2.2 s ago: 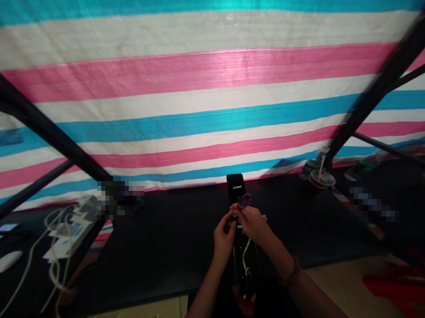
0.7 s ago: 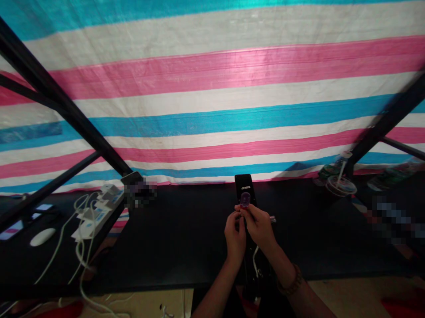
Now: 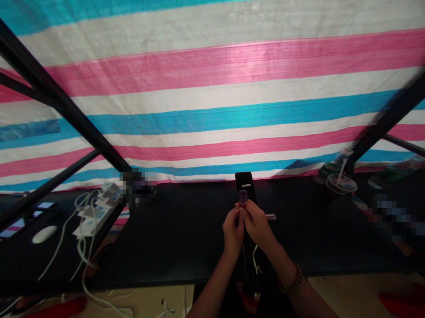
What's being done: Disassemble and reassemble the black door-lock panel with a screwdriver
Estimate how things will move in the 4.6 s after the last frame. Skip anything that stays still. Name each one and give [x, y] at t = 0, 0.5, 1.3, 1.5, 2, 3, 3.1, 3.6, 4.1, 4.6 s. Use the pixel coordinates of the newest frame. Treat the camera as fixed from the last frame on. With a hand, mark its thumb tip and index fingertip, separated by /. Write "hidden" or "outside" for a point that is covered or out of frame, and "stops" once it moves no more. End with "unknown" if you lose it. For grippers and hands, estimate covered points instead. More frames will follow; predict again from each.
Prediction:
screwdriver with purple and red handle: [242, 201] [239, 199] [245, 198] [243, 198] [253, 199] [297, 210] [291, 211] [282, 208] [282, 209] [296, 188]
left hand: [243, 215]/[243, 211] [243, 217]/[244, 211] [243, 217]/[243, 211] [243, 217]/[244, 213] [243, 215]/[243, 211] [223, 224]/[225, 225] [224, 226]/[227, 225] [167, 188]/[161, 185] [160, 178]/[150, 172] [246, 223]/[239, 211]
right hand: [242, 209]/[235, 210] [240, 208]/[233, 207] [241, 206]/[236, 206] [241, 207]/[235, 205] [247, 208]/[240, 206] [289, 212]/[286, 214] [286, 215]/[284, 219] [280, 219]/[278, 223] [279, 220]/[278, 223] [282, 196]/[281, 199]

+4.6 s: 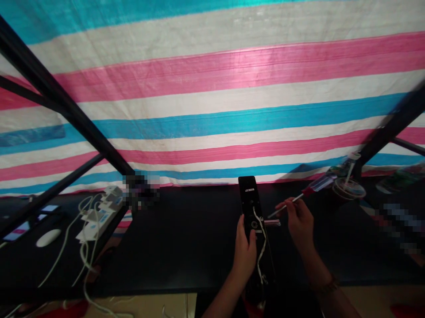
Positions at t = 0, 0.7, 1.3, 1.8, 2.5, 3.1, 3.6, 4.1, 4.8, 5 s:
screwdriver with purple and red handle: [303, 194] [273, 166] [262, 165] [263, 162] [256, 161] [261, 158] [262, 158] [265, 158] [260, 160] [259, 162]
right hand: [288, 203]/[287, 205] [264, 170]/[261, 173] [257, 170]/[255, 174] [256, 170]/[255, 174] [253, 169]/[251, 172] [257, 166]/[254, 163] [257, 165]/[255, 165] [258, 165]/[257, 167] [255, 165]/[252, 166] [252, 167]/[255, 166]

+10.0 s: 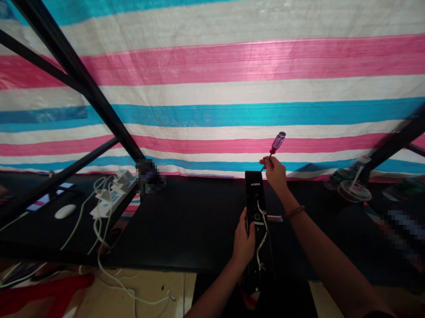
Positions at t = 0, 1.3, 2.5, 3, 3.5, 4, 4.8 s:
screwdriver with purple and red handle: [273, 151] [296, 179] [298, 215] [298, 215] [295, 214] [291, 214] [289, 213]
left hand: [252, 223]/[246, 209] [244, 204]/[241, 196] [212, 216]/[214, 213] [229, 219]/[226, 210] [222, 216]/[224, 217] [215, 216]/[217, 216] [255, 241]/[250, 222]
right hand: [266, 159]/[262, 161] [283, 184]/[281, 183] [295, 226]/[293, 228] [295, 226]/[292, 228] [293, 227]/[292, 229] [290, 224]/[291, 226] [254, 215]/[253, 201]

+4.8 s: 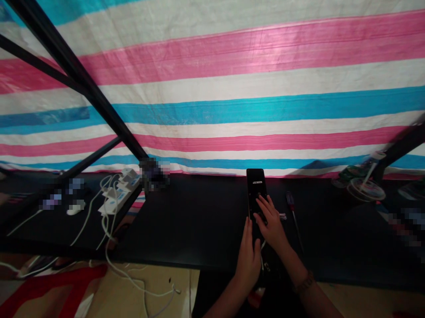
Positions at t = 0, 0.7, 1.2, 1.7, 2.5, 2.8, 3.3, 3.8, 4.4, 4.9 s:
screwdriver with purple and red handle: [294, 214] [294, 214] [294, 214] [294, 214] [294, 214] [294, 214] [294, 214] [294, 214] [294, 214] [303, 208]
flat black lock back plate: [260, 222] [262, 221] [290, 230] [323, 242] [301, 235] [293, 233] [295, 232] [300, 230] [293, 225] [293, 224]
left hand: [257, 240]/[252, 221] [251, 239]/[248, 221] [257, 241]/[250, 222] [257, 240]/[259, 228] stops
right hand: [256, 213]/[255, 199] [260, 195]/[255, 195] unknown

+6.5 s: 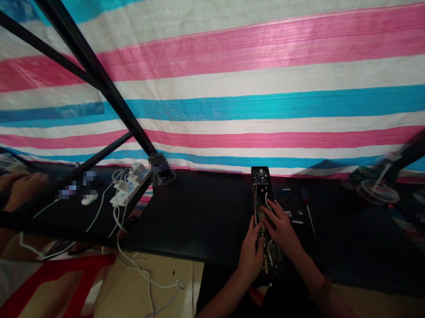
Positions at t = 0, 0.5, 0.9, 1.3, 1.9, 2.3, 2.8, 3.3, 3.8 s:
left hand: [261, 238]/[262, 223] [260, 237]/[258, 221] [265, 218]/[267, 209] [269, 214]/[271, 207] [297, 234]/[293, 234] [294, 234]/[291, 234] [291, 233]/[289, 234] [292, 233]/[290, 233] [292, 238]/[289, 239]
right hand: [265, 218]/[261, 207] [270, 217]/[265, 209] [288, 230]/[283, 222] [286, 233]/[283, 226] [301, 244]/[295, 237] [301, 248]/[298, 239] [306, 242]/[301, 235] stops

